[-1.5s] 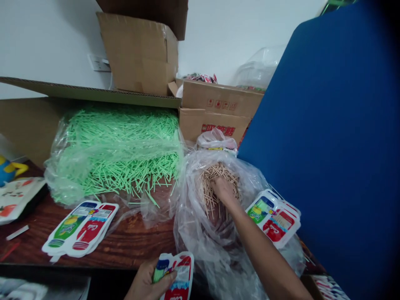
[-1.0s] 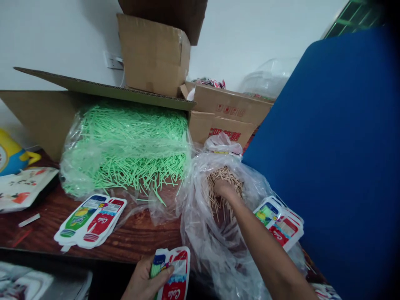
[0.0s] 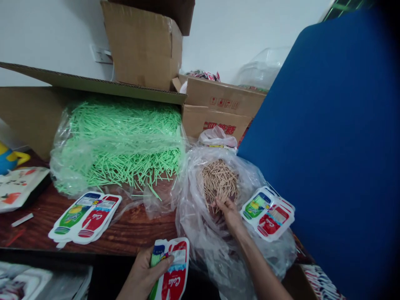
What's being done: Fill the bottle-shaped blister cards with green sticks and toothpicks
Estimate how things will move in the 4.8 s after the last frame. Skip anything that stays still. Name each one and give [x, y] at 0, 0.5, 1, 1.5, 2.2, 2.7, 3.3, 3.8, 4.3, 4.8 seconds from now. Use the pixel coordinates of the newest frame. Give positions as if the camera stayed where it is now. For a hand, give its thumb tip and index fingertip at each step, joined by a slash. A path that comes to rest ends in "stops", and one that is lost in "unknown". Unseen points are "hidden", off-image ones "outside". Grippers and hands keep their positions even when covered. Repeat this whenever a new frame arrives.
bottle-shaped Cola and lemon soda pack: [170, 270] [170, 273] [172, 275] [175, 279] [174, 280] [174, 281] [174, 279] [168, 277] [173, 277] [173, 277]
bunch of tan toothpicks: [220, 203] [218, 206] [220, 214] [221, 229] [219, 236] [217, 236] [221, 200] [222, 202] [223, 203] [219, 211]
left hand: [177, 256]/[173, 262] [178, 258]/[173, 265] [180, 260]/[175, 269] [183, 268]/[179, 273] [181, 268]/[177, 273] [182, 269]/[177, 277] [181, 268]/[178, 273] [175, 266]/[171, 271] [180, 265]/[176, 272] [179, 266]/[176, 272]
right hand: [218, 199]/[216, 201] [216, 204]/[212, 208] [219, 214]/[213, 214] [219, 231]/[210, 228] [217, 237]/[208, 234] [216, 237]/[207, 236] [221, 203]/[218, 204] [215, 202]/[211, 202] [222, 201]/[220, 199] [217, 210]/[212, 209]

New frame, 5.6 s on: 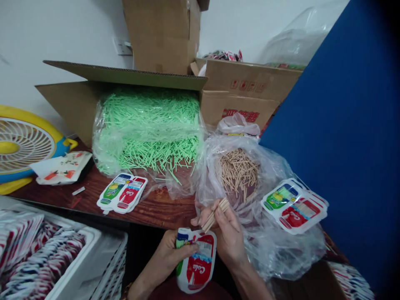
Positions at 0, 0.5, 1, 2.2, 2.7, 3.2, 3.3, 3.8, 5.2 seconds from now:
bottle-shaped Cola and lemon soda pack: [196, 260] [194, 255] [189, 243] [201, 239] [297, 201] [272, 201] stops
bunch of tan toothpicks: [215, 216] [212, 218] [197, 237] [207, 230] hidden hidden hidden hidden hidden
left hand: [198, 247]/[199, 253] [197, 240]/[199, 243] [194, 231]/[197, 233] [201, 224]/[197, 219] [193, 220]/[191, 228] [130, 195]/[132, 194] [117, 187]/[114, 183] [112, 183]/[111, 183] unknown
right hand: [216, 208]/[212, 210] [208, 218]/[201, 221] [205, 225]/[193, 218] [208, 219]/[204, 216] [305, 190]/[303, 193] unknown

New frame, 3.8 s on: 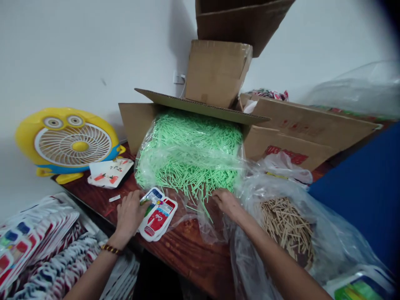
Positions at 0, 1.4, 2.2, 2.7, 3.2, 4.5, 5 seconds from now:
bottle-shaped Cola and lemon soda pack: [156, 213] hidden [186, 274] [193, 287] [193, 288] [196, 293] outside
bunch of green sticks: hidden hidden [217, 192] [214, 206] hidden [223, 211] [225, 241]
right hand: [216, 196]/[214, 200] [223, 182]/[220, 181] [213, 193]/[211, 198] [212, 206]/[210, 212] [213, 199]/[208, 199] [222, 205]/[218, 204] [228, 234]/[225, 226]

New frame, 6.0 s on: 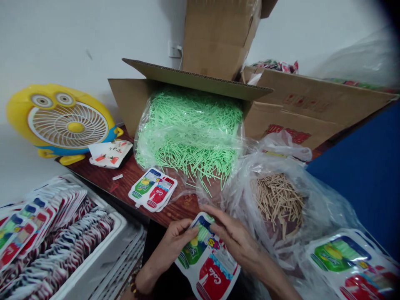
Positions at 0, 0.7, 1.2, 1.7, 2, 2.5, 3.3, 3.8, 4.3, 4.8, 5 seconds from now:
bottle-shaped Cola and lemon soda pack: [208, 258] [209, 259] [211, 255] [213, 250] [211, 244] [216, 247] [215, 254] [216, 254] [216, 267] [231, 269] [233, 270]
bunch of green sticks: [202, 231] [201, 235] [201, 237] [204, 235] [205, 229] [208, 231] [212, 239] [209, 237] hidden hidden hidden
left hand: [199, 228]/[200, 237] [199, 228]/[202, 235] [201, 228]/[205, 232] [205, 225]/[209, 227] [209, 238]/[209, 231] [212, 237]/[212, 235] [215, 243]/[213, 245] [213, 243]/[214, 237] [224, 254]/[217, 239] [232, 258]/[227, 260] [240, 261]/[231, 266]
right hand: [215, 229]/[205, 208] [214, 224]/[204, 220] [208, 231]/[198, 224] [211, 230]/[210, 237] [217, 221]/[213, 225] [223, 231]/[222, 236] [220, 233]/[220, 238] [219, 232]/[219, 239] [226, 245]/[226, 249] [240, 250]/[241, 260] [254, 231]/[252, 242]

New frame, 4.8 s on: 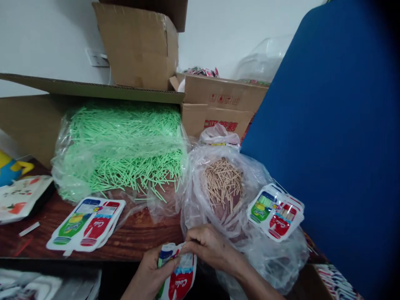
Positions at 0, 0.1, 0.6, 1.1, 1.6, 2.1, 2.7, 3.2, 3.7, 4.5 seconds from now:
bottle-shaped Cola and lemon soda pack: [177, 271] [179, 271] [174, 263] [172, 264] [173, 266] [172, 269] [172, 269] [189, 275] [189, 279] [186, 262]
bunch of tan toothpicks: hidden hidden hidden hidden [226, 193] [221, 203] [223, 204] [219, 215] [206, 223] [201, 224]
left hand: [180, 258]/[177, 264] [184, 258]/[180, 267] [178, 252]/[174, 261] [175, 251]/[174, 258] [177, 252]/[174, 259] [178, 252]/[177, 257] [177, 252]/[176, 257] [192, 258]/[194, 261] [192, 262]/[191, 264] [190, 249]/[193, 244]
right hand: [182, 248]/[187, 256] [195, 223]/[197, 232] [212, 182]/[215, 181] [214, 178]/[215, 174] [224, 194]/[220, 195] [217, 202]/[214, 204] [224, 202]/[222, 201] [219, 207]/[218, 205] [207, 217]/[203, 215] [198, 226]/[195, 218]

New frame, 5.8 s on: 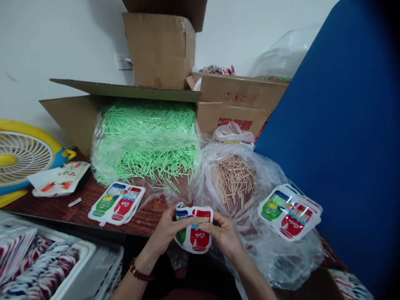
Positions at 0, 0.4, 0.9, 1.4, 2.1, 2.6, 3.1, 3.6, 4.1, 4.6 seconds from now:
bottle-shaped Cola and lemon soda pack: [193, 229] [196, 232] [240, 226] [284, 211] [278, 204] stops
bottle-shaped Cola and lemon soda pack: [117, 203] [117, 203] [117, 203] [117, 203] [117, 203] [115, 199] [109, 198] [123, 204] [135, 213] [137, 217]
left hand: [195, 219]/[192, 215] [200, 221]/[198, 220] [217, 226]/[219, 220] [192, 220]/[195, 217] [111, 200]/[105, 195] [109, 198]/[106, 196] [108, 194]/[109, 193] [124, 202]/[126, 199] [135, 212]/[137, 207] [136, 216]/[140, 206]
right hand: [200, 226]/[198, 216] [203, 227]/[203, 222] [267, 219]/[263, 225] [307, 210]/[308, 209] [179, 172]/[178, 174] [182, 163]/[186, 163] [182, 171]/[184, 167] [174, 173]/[181, 172] [173, 176]/[175, 172] [172, 173]/[173, 177]

